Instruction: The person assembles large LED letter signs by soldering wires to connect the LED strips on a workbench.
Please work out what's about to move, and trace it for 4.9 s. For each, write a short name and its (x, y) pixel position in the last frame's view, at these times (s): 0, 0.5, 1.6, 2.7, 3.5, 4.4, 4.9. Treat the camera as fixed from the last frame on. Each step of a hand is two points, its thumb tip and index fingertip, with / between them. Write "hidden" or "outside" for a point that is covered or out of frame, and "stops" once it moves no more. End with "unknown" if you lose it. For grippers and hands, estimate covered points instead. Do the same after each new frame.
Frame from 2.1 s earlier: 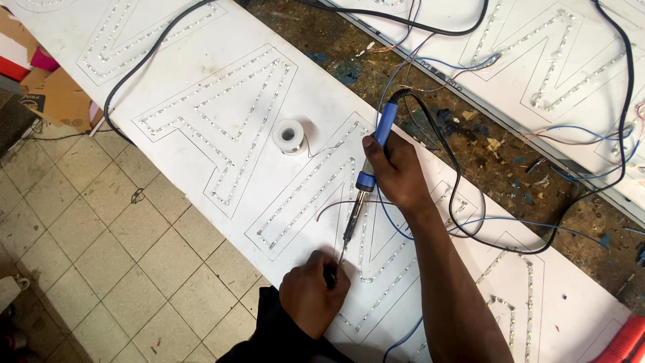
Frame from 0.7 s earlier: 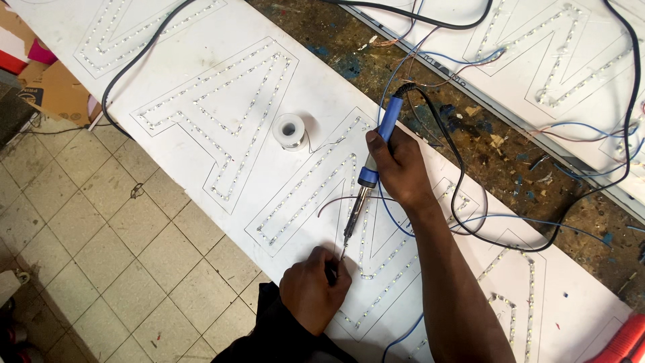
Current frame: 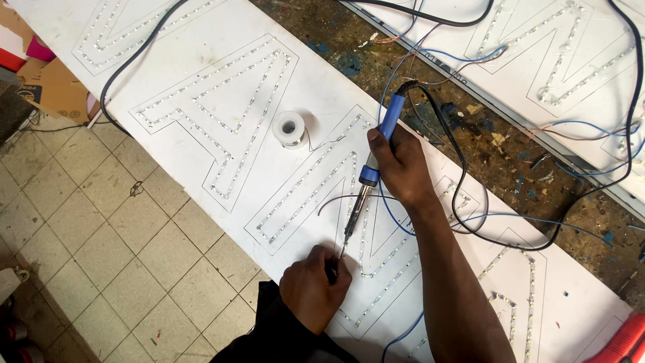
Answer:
blue soldering iron: (372, 167) (375, 166) (379, 168) (383, 167) (385, 169) (389, 169) (392, 167)
left hand: (342, 263)/(330, 266) (343, 262)/(332, 265) (342, 262)/(333, 268) (343, 263)/(330, 276) (345, 276)/(344, 256) (337, 267)/(343, 248) (343, 263)/(342, 248)
right hand: (373, 132)/(386, 154) (378, 131)/(386, 153) (382, 132)/(384, 151) (388, 129)/(390, 155) (389, 131)/(390, 151) (395, 130)/(394, 150) (399, 127)/(400, 152)

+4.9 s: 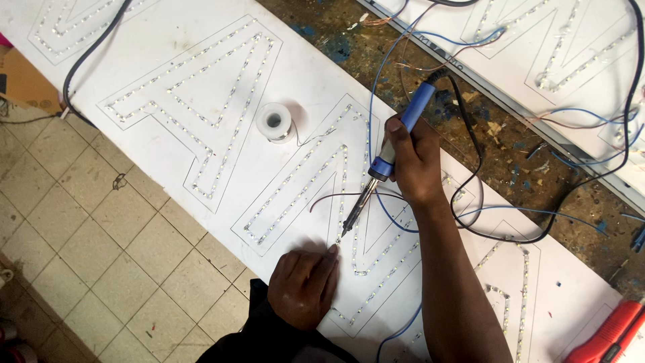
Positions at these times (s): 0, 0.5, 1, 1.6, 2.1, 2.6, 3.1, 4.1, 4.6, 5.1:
blue soldering iron: (385, 160) (388, 158) (387, 159) (387, 159) (387, 157) (392, 153) (513, 134) (440, 154) (424, 160) (430, 158)
short brown wire: hidden hidden (362, 259) (352, 266) (328, 285) (325, 288) (331, 336) stops
short blue wire: (400, 332) (400, 332) (400, 332) (400, 332) (400, 332) (400, 332) (400, 332) (330, 270) (316, 329) (289, 299)
left hand: (336, 261)/(335, 246) (336, 259)/(336, 243) (337, 261)/(335, 251) (333, 273)/(321, 283) (301, 307)/(288, 310) (277, 337)/(267, 332) (284, 296)/(280, 289) (328, 284)/(322, 288) (307, 264)/(324, 276) (262, 260)/(283, 239)
right hand: (393, 118)/(393, 144) (396, 118)/(400, 147) (396, 118)/(400, 145) (396, 119)/(395, 141) (395, 119)/(399, 144) (400, 113)/(400, 139) (556, 98)/(520, 110) (464, 112)/(447, 126) (437, 121)/(428, 141) (444, 122)/(434, 144)

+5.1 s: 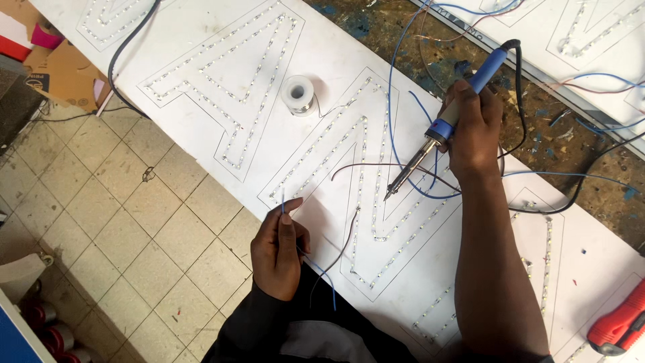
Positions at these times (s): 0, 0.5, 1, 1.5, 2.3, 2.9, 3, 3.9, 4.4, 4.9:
blue soldering iron: (445, 122) (458, 118) (465, 116) (462, 117) (448, 123) (408, 137) (405, 137) stops
short blue wire: (308, 258) (287, 209) (330, 219) (352, 239) (356, 229) (356, 227) stops
left hand: (284, 218)/(303, 202) (290, 220)/(309, 218) (327, 235)/(336, 213) (355, 241)/(351, 247) (356, 227)/(344, 248) stops
right hand: (460, 84)/(449, 108) (475, 81)/(460, 100) (485, 78)/(468, 101) (480, 79)/(466, 97) (466, 84)/(453, 108) (414, 98)/(419, 122) (413, 98)/(418, 125) stops

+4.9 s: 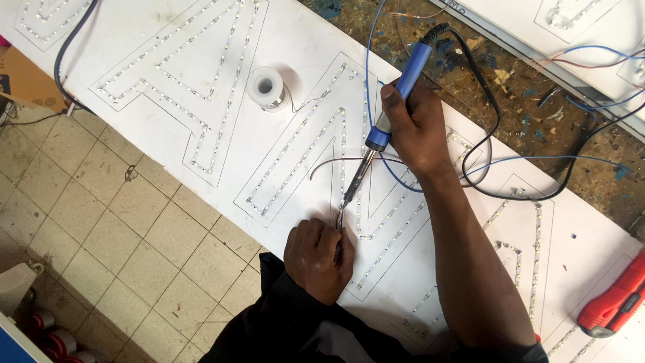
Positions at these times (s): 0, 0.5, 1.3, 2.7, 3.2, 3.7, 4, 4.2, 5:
blue soldering iron: (382, 129) (383, 129) (383, 129) (397, 122) (386, 141) (375, 153) (369, 158) (369, 158) (380, 153)
short blue wire: (341, 227) (340, 225) (340, 223) (341, 222) (336, 215) stops
left hand: (342, 229)/(332, 247) (342, 228)/(332, 247) (342, 228)/(334, 245) (339, 236)/(321, 254) (334, 217)/(323, 227) stops
right hand: (388, 88)/(397, 116) (388, 86)/(394, 112) (388, 86)/(398, 112) (404, 77)/(403, 104) (393, 101)/(397, 117) (376, 121)/(387, 132) (368, 129)/(380, 144) (368, 127)/(382, 147) (382, 121)/(396, 129)

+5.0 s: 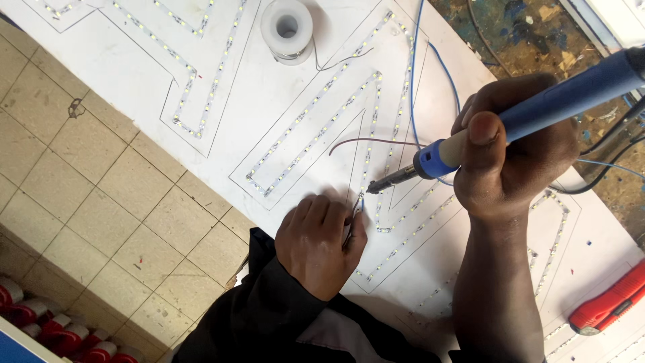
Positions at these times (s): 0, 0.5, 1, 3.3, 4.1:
blue soldering iron: (453, 150) (492, 154) (540, 164) (586, 111) (617, 108)
short blue wire: (362, 206) (364, 211) (363, 213) hidden (348, 212)
right hand: (484, 114)/(472, 118) (544, 115)/(512, 109) (629, 128)/(565, 119) (639, 117)/(577, 118) (600, 141)/(595, 126)

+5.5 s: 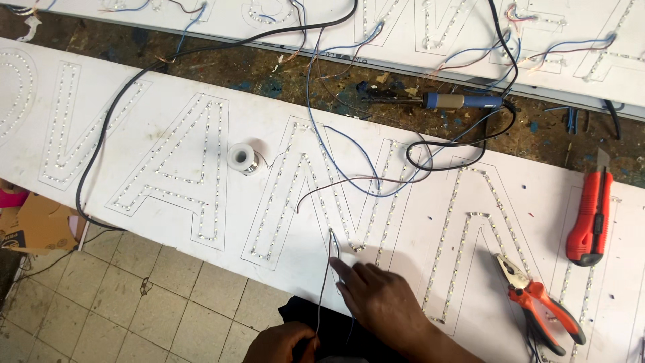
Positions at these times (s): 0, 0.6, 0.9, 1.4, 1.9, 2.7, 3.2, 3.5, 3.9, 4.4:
short brown wire: (324, 282) (328, 267) stops
short blue wire: (338, 252) (341, 276) (339, 287) (369, 271) (371, 270) (374, 270) (367, 267) (362, 267) (366, 267) (369, 266)
orange-handled pliers: (531, 294) (531, 294) (531, 294) (531, 294) (531, 294) (508, 309) (414, 292) (410, 290) (417, 292) (409, 292)
left hand: (315, 345)/(317, 348) (291, 354)/(309, 338) (276, 304)/(279, 281) (403, 285)/(411, 280) (399, 272)/(398, 272) (396, 266)/(401, 262) (390, 263)/(391, 258) (385, 261)/(385, 257) stops
right hand: (338, 284)/(333, 262) (353, 344)/(357, 341) (352, 340)/(349, 331) (418, 290)/(416, 279) (420, 275)/(424, 272) (506, 326)/(499, 317) (419, 305)/(406, 295) (412, 310)/(409, 310) (418, 311)/(416, 315) (411, 302)/(397, 295)

